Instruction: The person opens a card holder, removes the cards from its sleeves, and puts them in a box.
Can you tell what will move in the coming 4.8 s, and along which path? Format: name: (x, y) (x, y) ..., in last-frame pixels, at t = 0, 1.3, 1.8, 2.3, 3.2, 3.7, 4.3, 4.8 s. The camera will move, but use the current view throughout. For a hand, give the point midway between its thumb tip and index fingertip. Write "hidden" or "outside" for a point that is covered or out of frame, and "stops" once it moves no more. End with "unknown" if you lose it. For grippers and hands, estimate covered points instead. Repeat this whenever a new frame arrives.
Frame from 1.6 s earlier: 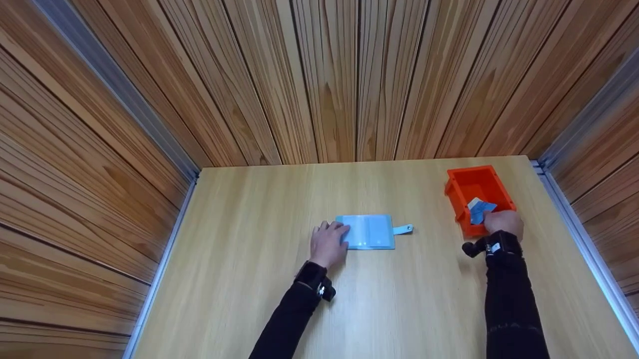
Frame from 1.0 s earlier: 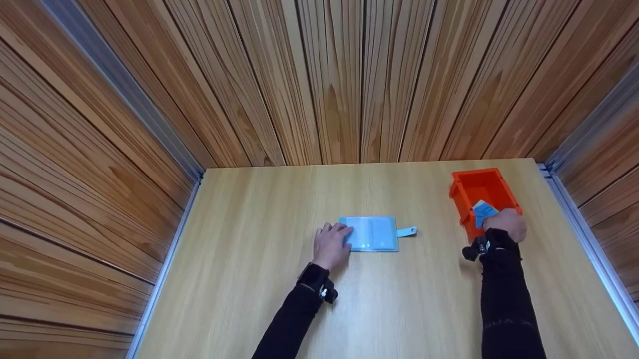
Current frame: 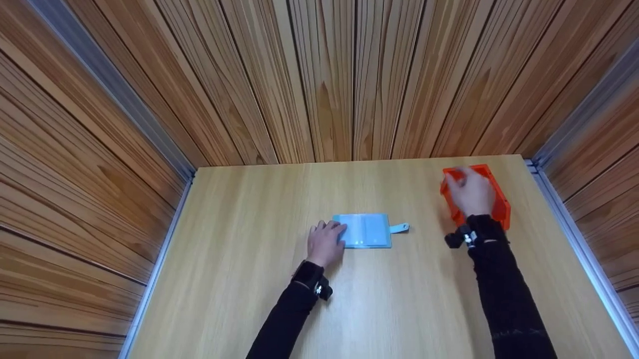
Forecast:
left hand: (350, 233) (350, 233) (349, 229) (347, 221) (349, 231) (350, 231) (365, 230) (367, 230)
right hand: (454, 174) (381, 232) (371, 215) (358, 222) (377, 227) (385, 230) stops

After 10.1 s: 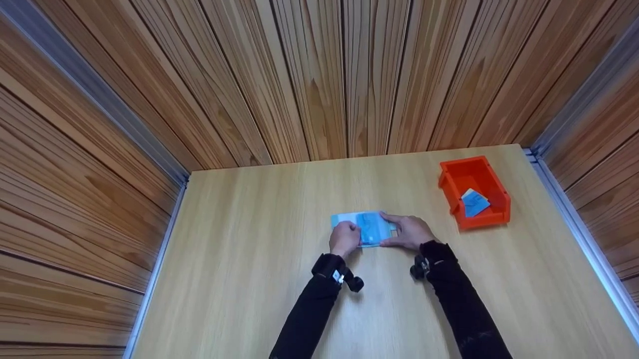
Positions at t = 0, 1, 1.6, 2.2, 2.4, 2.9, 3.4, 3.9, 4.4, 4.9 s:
blue card: (368, 228) (361, 229) (354, 229) (355, 227) (356, 223) (364, 218) (367, 217) (369, 217) (376, 213) (405, 197)
left hand: (364, 232) (356, 232) (349, 232) (349, 229) (351, 225) (359, 221) (363, 221) (356, 224) (353, 230) (353, 229)
right hand: (386, 229) (386, 229) (386, 229) (386, 229) (387, 226) (381, 219) (379, 220) (383, 219) (389, 215) (418, 198)

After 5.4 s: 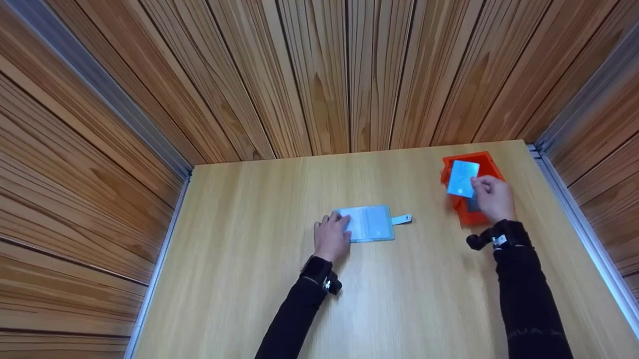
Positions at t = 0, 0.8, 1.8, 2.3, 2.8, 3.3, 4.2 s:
blue card: (462, 178) (483, 192) (479, 199) stops
right hand: (476, 181) (497, 195) (492, 206) (491, 209) (492, 209) (493, 209) (430, 171)

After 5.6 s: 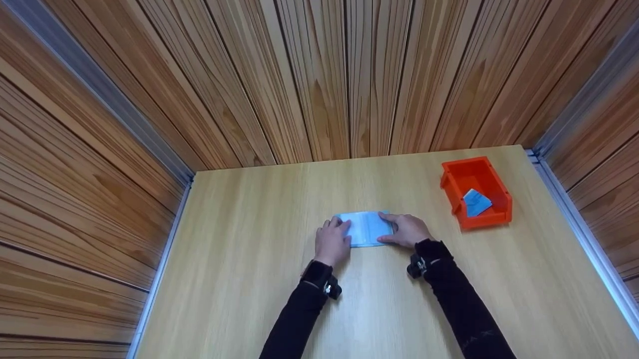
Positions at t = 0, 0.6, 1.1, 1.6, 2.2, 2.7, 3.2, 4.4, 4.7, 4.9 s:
left hand: (355, 228) (355, 229) (353, 227) (344, 219) (353, 228) (353, 228) (353, 226) (370, 228) stops
right hand: (383, 227) (382, 228) (385, 214) (365, 219) (371, 220) (387, 225) stops

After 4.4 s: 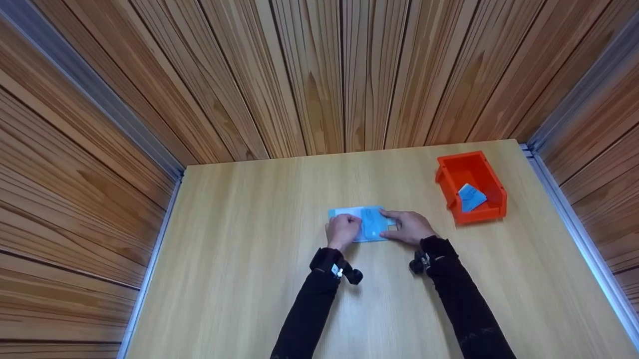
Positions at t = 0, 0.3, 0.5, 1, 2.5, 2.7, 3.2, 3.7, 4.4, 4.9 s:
blue card: (373, 223) (373, 223) (373, 223) (372, 223) (347, 223) (346, 223) (350, 220) (363, 215) (374, 213) (435, 180)
left hand: (364, 223) (361, 225) (362, 226) (367, 227) (344, 227) (344, 226) (346, 225) (358, 222) (345, 227) (345, 227)
right hand: (385, 224) (385, 223) (385, 223) (385, 223) (385, 224) (385, 224) (384, 222) (376, 219) (387, 214) (448, 182)

